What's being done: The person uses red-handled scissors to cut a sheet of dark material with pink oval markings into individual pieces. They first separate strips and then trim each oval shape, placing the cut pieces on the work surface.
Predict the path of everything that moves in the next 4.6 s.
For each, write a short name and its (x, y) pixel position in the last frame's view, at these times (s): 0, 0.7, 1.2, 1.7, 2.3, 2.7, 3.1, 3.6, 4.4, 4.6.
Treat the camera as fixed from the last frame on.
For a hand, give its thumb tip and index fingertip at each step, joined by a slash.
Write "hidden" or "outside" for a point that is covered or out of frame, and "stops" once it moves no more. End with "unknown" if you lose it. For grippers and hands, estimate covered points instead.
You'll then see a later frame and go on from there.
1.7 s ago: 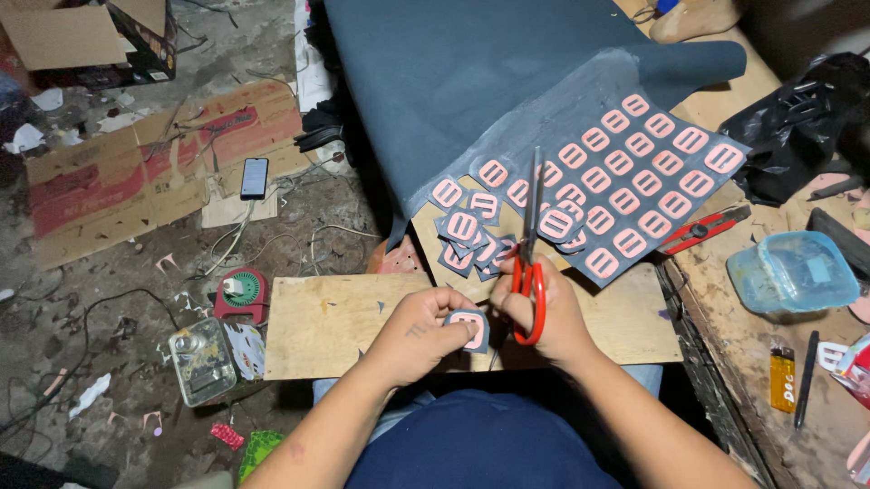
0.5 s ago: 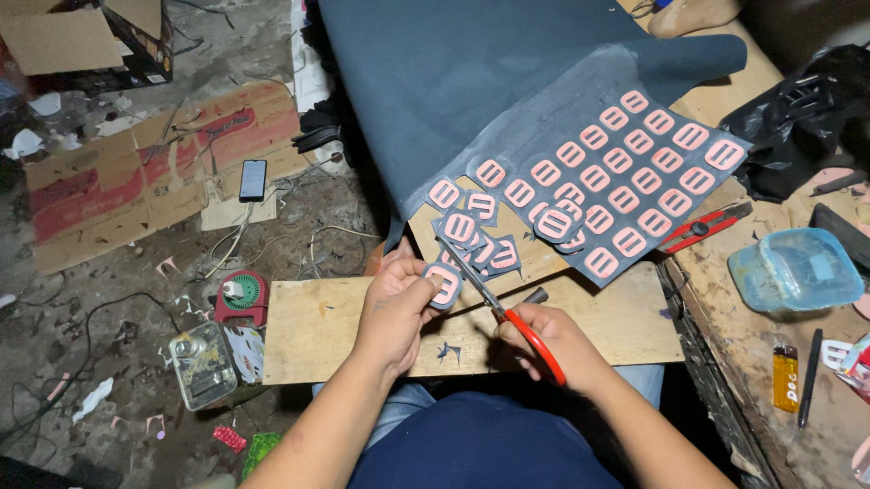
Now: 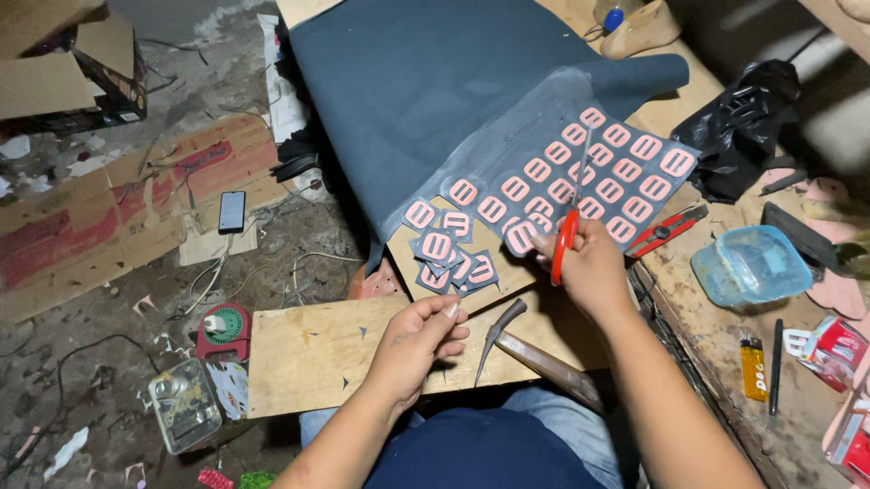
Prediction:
red-handled scissors: (572, 215) (456, 338) (472, 285) (477, 290) (472, 308) (480, 316) (476, 317) (478, 317) (478, 325) (476, 325)
dark cut piece with pink oval: (436, 247) (436, 247) (433, 245) (424, 262) (429, 287) (421, 283) (426, 288) stops
left hand: (451, 311)/(460, 303) (351, 269)/(363, 262) (443, 256)/(433, 221) (427, 260)/(424, 247) (429, 281)/(423, 262) (423, 276)/(417, 263) (434, 288)/(442, 276) (435, 284)/(443, 279) (434, 285)/(433, 279) (432, 283)/(429, 278)
right hand: (539, 238)/(557, 227) (492, 329)/(450, 375) (472, 300)/(465, 312) (476, 309)/(469, 313) (471, 332)/(471, 329) (484, 337)/(482, 340) (478, 337)/(470, 335) (481, 334)/(477, 340) (479, 345)/(468, 343) (477, 347)/(470, 342)

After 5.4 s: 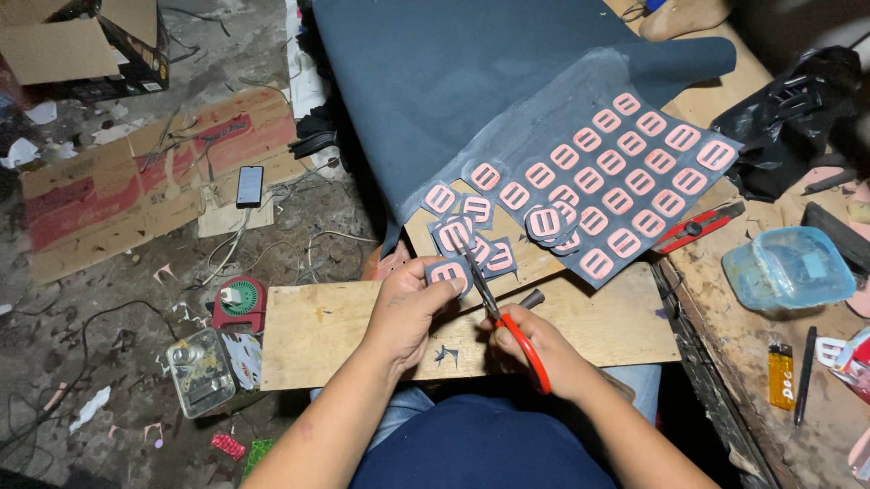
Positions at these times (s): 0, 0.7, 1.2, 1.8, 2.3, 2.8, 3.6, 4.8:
red-handled scissors: (495, 312) (494, 314) (495, 312) (499, 320) (497, 313) (499, 313) (608, 216) (495, 304)
dark cut piece with pink oval: (449, 277) (443, 271) (452, 284) (445, 281) (455, 281) (457, 285) (545, 203) (545, 203)
dark cut piece with pink oval: (453, 235) (453, 235) (453, 235) (453, 235) (453, 235) (453, 235) (454, 233) (460, 280)
left hand: (457, 280)/(460, 266) (450, 269)/(457, 266) (460, 285)/(467, 281) (450, 283)/(454, 276) (459, 287)/(467, 279) (459, 289)/(467, 286) (456, 248)/(454, 215) (464, 271)/(475, 273)
right hand: (495, 333)/(486, 331) (498, 330)/(489, 337) (500, 325)/(486, 336) (501, 339)/(501, 346) (497, 332)/(483, 328) (504, 328)/(491, 336) (565, 239)/(570, 244) (495, 327)/(489, 323)

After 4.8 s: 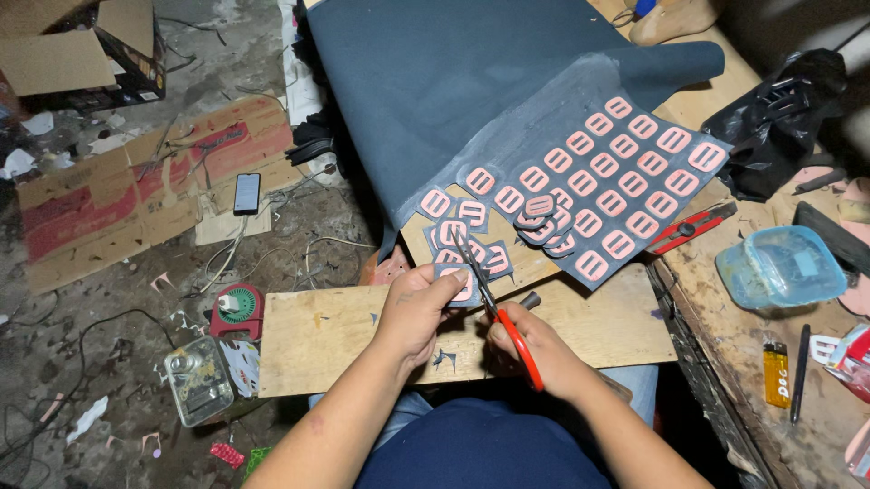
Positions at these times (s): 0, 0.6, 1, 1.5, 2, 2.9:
red-handled scissors: (492, 307) (512, 314) (495, 309) (499, 305) (508, 320) (534, 281)
dark cut piece with pink oval: (457, 284) (449, 288) (454, 275) (461, 278) (453, 285) (472, 323)
left hand: (461, 275)/(472, 277) (457, 282)/(466, 276) (453, 266)/(446, 263) (459, 272)/(448, 268) (455, 277)/(449, 264) (481, 321)/(481, 307)
right hand: (493, 331)/(487, 327) (517, 333)/(521, 342) (498, 331)/(483, 324) (505, 325)/(493, 332) (508, 346)/(509, 345) (512, 318)/(521, 297)

